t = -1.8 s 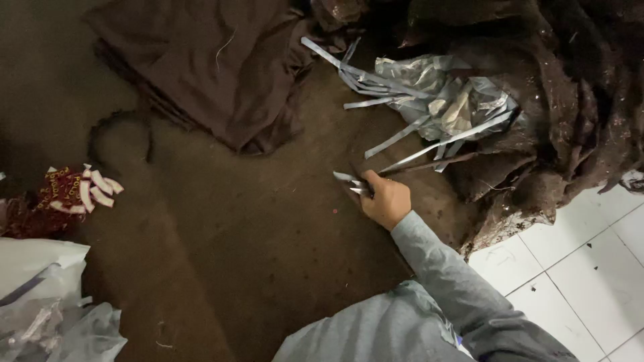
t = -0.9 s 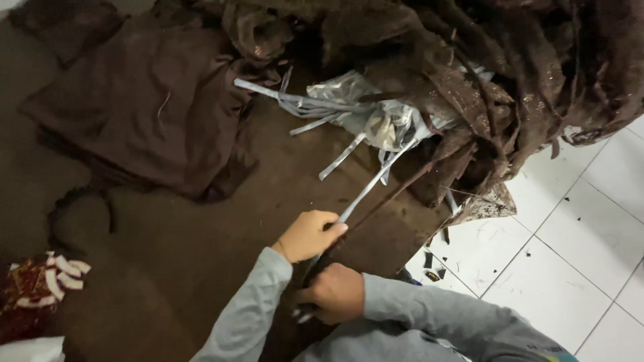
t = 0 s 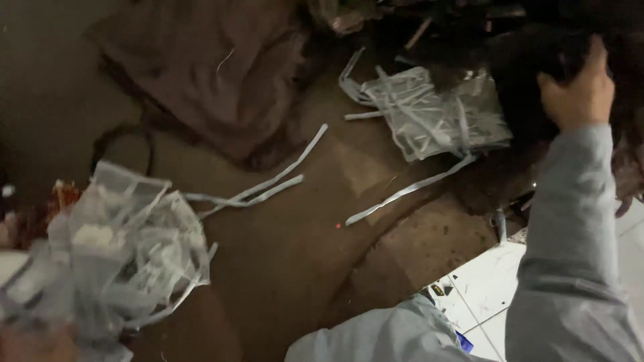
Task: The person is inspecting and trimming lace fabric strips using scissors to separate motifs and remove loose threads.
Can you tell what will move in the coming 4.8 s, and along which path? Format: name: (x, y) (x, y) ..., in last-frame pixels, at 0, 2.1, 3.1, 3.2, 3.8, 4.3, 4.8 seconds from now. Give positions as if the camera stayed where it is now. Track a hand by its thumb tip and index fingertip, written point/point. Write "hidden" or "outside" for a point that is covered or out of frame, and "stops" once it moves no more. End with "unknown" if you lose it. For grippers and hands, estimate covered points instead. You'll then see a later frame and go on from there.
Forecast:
thread snips scissors: hidden hidden (398, 186) (372, 211) (361, 231) (351, 233) (360, 253)
sheer grey floral lace garment: (126, 251) (260, 230) (198, 288) (188, 284) (203, 278) (204, 285) (197, 286)
brown lace fabric bundle: (553, 70) (416, 226) stops
left hand: (67, 321)/(18, 329) (46, 323)/(47, 327) (196, 308)/(132, 285) (256, 265)/(243, 234) (316, 235)/(313, 226) (319, 265)/(314, 244) (313, 261)/(309, 242)
right hand: (545, 76)/(600, 37) (459, 38)/(462, 55) (372, 189)/(369, 186) (356, 215)/(352, 202) (349, 232)/(344, 218) (325, 241)/(328, 237) (344, 261)/(342, 244)

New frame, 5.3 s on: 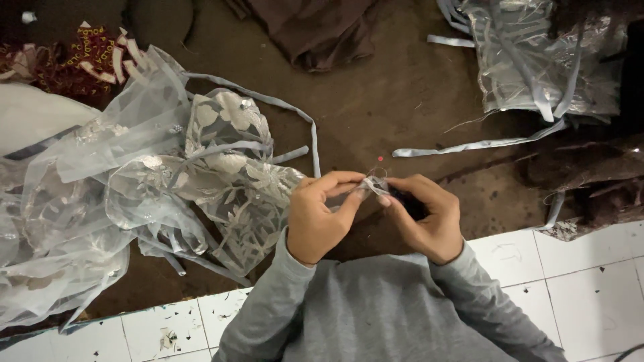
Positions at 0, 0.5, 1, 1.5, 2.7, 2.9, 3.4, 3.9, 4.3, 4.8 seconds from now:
thread snips scissors: (399, 197) (398, 196) (399, 186) (400, 198) (391, 204) (405, 197) (418, 197) (404, 223) (404, 226) (412, 210)
sheer grey floral lace garment: (226, 181) (225, 183) (229, 185) (232, 185) (223, 185) (227, 185) (235, 186) (240, 190) stops
left hand: (363, 190)/(367, 176) (365, 193)/(369, 180) (374, 195)/(374, 175) (369, 194)/(372, 188) (366, 210)/(370, 203) (373, 211)/(376, 200) (374, 218)/(379, 216) (371, 215)/(377, 213) (373, 216)/(379, 216) (375, 212)/(379, 210)
right hand: (379, 198)/(383, 181) (378, 194)/(381, 183) (385, 183)/(382, 183) (379, 199)/(384, 186) (368, 213)/(369, 210) (384, 199)/(386, 203) (419, 191)/(396, 206) (386, 233)/(386, 228) (381, 235)/(388, 229) (396, 231)/(384, 203)

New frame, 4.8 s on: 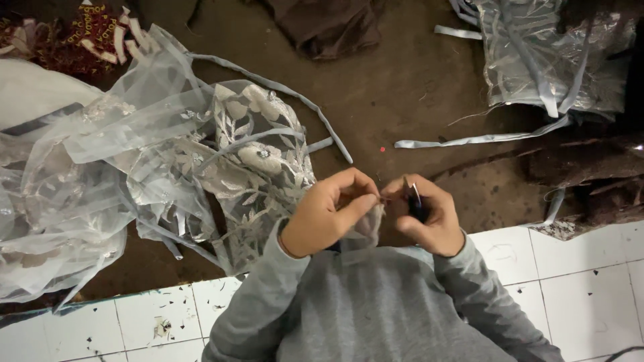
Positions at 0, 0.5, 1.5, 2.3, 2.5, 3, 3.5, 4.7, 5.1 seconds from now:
thread snips scissors: (415, 199) (414, 213) (411, 215) (420, 172) (401, 172) (432, 165) (416, 183) (423, 202) (423, 201)
sheer grey floral lace garment: (241, 173) (244, 173) (245, 175) (242, 173) (240, 174) (242, 171) (239, 159) (252, 169) (253, 170)
left hand: (377, 199)/(382, 198) (377, 195)/(379, 191) (391, 211)/(398, 209) (235, 219)/(239, 239) (278, 260)/(275, 258) (378, 162)/(377, 147) (361, 126)/(345, 89) (391, 193)/(392, 198) (393, 197)/(393, 201)
right hand: (398, 219)/(386, 192) (406, 211)/(396, 213) (387, 227)/(400, 236) (399, 161)/(408, 177) (381, 161)/(396, 179) (424, 158)/(398, 152) (380, 186)/(384, 179) (401, 205)/(405, 189) (400, 200)/(405, 193)

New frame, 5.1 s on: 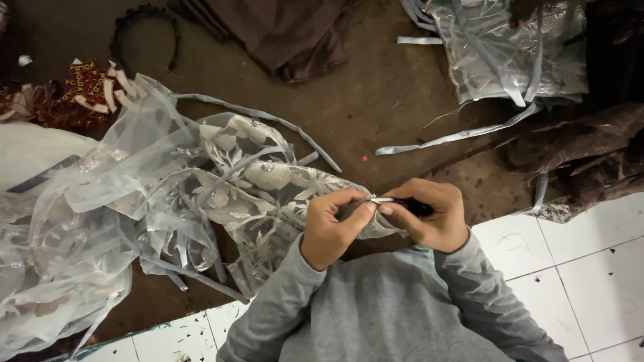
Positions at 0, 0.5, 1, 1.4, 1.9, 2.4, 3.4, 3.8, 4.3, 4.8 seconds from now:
left hand: (373, 203)/(374, 207) (376, 205)/(375, 211) (378, 208)/(377, 213) (368, 199)/(369, 193) (374, 205)/(374, 199) (373, 204)/(373, 197) (374, 206)/(374, 201) (374, 205)/(373, 200) (366, 199)/(365, 193) (374, 202)/(374, 197)
right hand: (379, 205)/(383, 198) (378, 211)/(384, 200) (380, 212)/(387, 207) (390, 204)/(391, 199) (380, 209)/(381, 205) (379, 214)/(383, 203) (378, 208)/(379, 207) (386, 190)/(386, 199) (376, 203)/(374, 200) (384, 198)/(383, 205)

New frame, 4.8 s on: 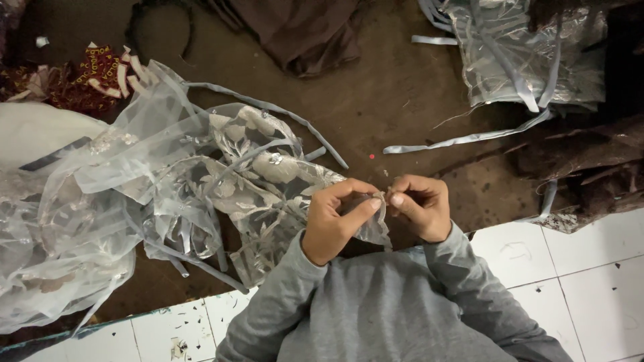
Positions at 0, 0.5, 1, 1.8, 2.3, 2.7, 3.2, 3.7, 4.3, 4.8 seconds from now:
thread snips scissors: (404, 196) (406, 198) (430, 165) (427, 149) (412, 182) (453, 155) (494, 104) (467, 121) (390, 145) (358, 164)
sheer grey floral lace garment: (241, 185) (240, 189) (259, 175) (236, 175) (229, 175) (239, 176) (268, 161) (272, 158) (251, 139) (256, 141)
left hand: (381, 197)/(381, 192) (367, 180)/(369, 179) (279, 90)/(278, 97) (365, 175)/(363, 169) (357, 174)/(355, 164) (349, 203)/(333, 191) (305, 201)/(281, 158) (302, 201)/(265, 150) (294, 163)/(292, 162) (303, 172)/(296, 162)
right hand: (390, 194)/(389, 202) (367, 219)/(373, 175) (395, 175)/(395, 178) (405, 158)/(390, 152) (389, 190)/(385, 168) (419, 161)/(424, 154) (463, 100)/(472, 115) (438, 113)/(454, 127) (367, 142)/(363, 124) (353, 171)/(350, 156)

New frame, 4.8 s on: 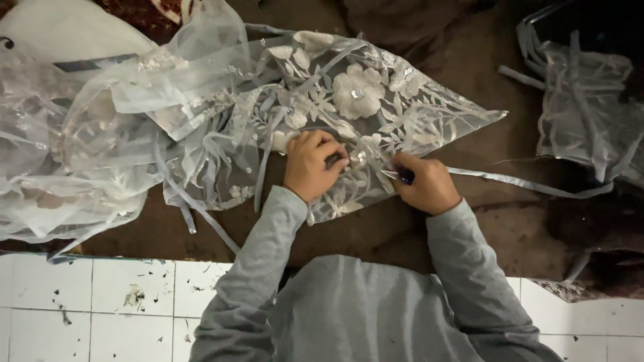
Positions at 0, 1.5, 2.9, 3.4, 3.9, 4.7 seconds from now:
thread snips scissors: (399, 175) (419, 137) (408, 168) (394, 165) stops
left hand: (345, 165)/(342, 154) (383, 159)/(384, 140) (374, 149)/(381, 151) (370, 148)/(376, 149) (374, 147)/(379, 151) (374, 149)/(379, 154)
right hand: (393, 180)/(394, 164) (393, 140)/(391, 141) (395, 174)/(393, 156) (382, 172)/(380, 156) (380, 173)/(376, 162) (375, 176)/(374, 167)

